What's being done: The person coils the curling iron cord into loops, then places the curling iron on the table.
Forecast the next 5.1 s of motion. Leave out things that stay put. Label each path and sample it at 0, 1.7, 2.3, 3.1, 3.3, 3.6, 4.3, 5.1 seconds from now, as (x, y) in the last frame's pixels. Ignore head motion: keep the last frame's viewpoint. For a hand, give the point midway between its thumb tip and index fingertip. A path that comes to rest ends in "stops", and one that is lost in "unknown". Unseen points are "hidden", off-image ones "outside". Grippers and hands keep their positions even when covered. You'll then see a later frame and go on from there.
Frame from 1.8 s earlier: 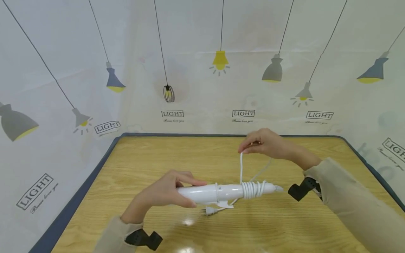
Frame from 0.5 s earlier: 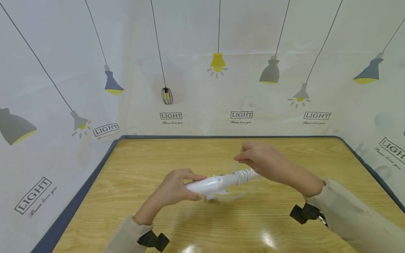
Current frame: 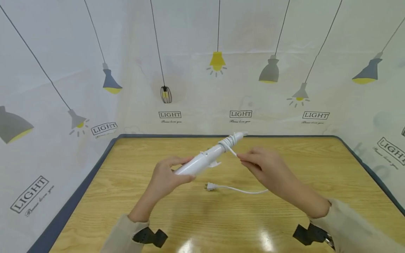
white curling iron with cord: (209, 156) (221, 175) (227, 201) (219, 184) (217, 174) (213, 157) (215, 140) (237, 170)
left hand: (195, 165) (198, 180) (201, 196) (203, 186) (203, 179) (200, 166) (200, 152) (212, 173)
right hand: (238, 159) (246, 162) (234, 166) (236, 165) (237, 164) (240, 156) (252, 162) (258, 160)

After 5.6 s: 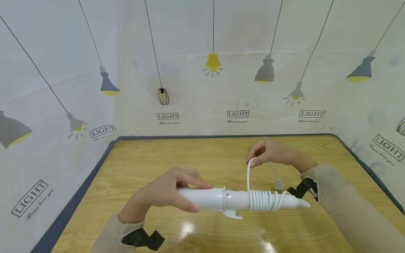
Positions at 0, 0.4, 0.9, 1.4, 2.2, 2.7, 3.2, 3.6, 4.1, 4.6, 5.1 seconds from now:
white curling iron with cord: (232, 200) (231, 202) (225, 180) (214, 153) (214, 142) (219, 149) (230, 174) (231, 197) (228, 198) (217, 170) (213, 162)
left hand: (205, 194) (209, 196) (208, 181) (200, 163) (196, 154) (200, 161) (207, 178) (207, 194) (209, 194) (205, 175) (201, 169)
right hand: (247, 163) (249, 164) (244, 163) (240, 154) (243, 164) (247, 178) unknown

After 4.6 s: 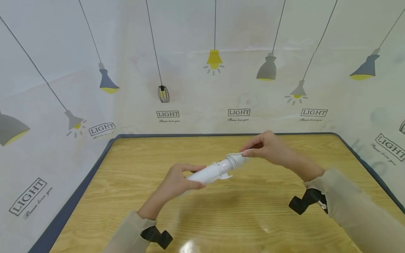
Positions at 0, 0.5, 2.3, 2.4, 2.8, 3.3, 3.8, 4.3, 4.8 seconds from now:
white curling iron with cord: (218, 169) (214, 161) (222, 169) (224, 174) (224, 202) (225, 208) (220, 184) (225, 185) (228, 186)
left hand: (206, 174) (202, 168) (201, 175) (202, 179) (199, 195) (204, 201) (205, 185) (211, 184) (214, 183)
right hand: (240, 153) (233, 157) (246, 160) unknown

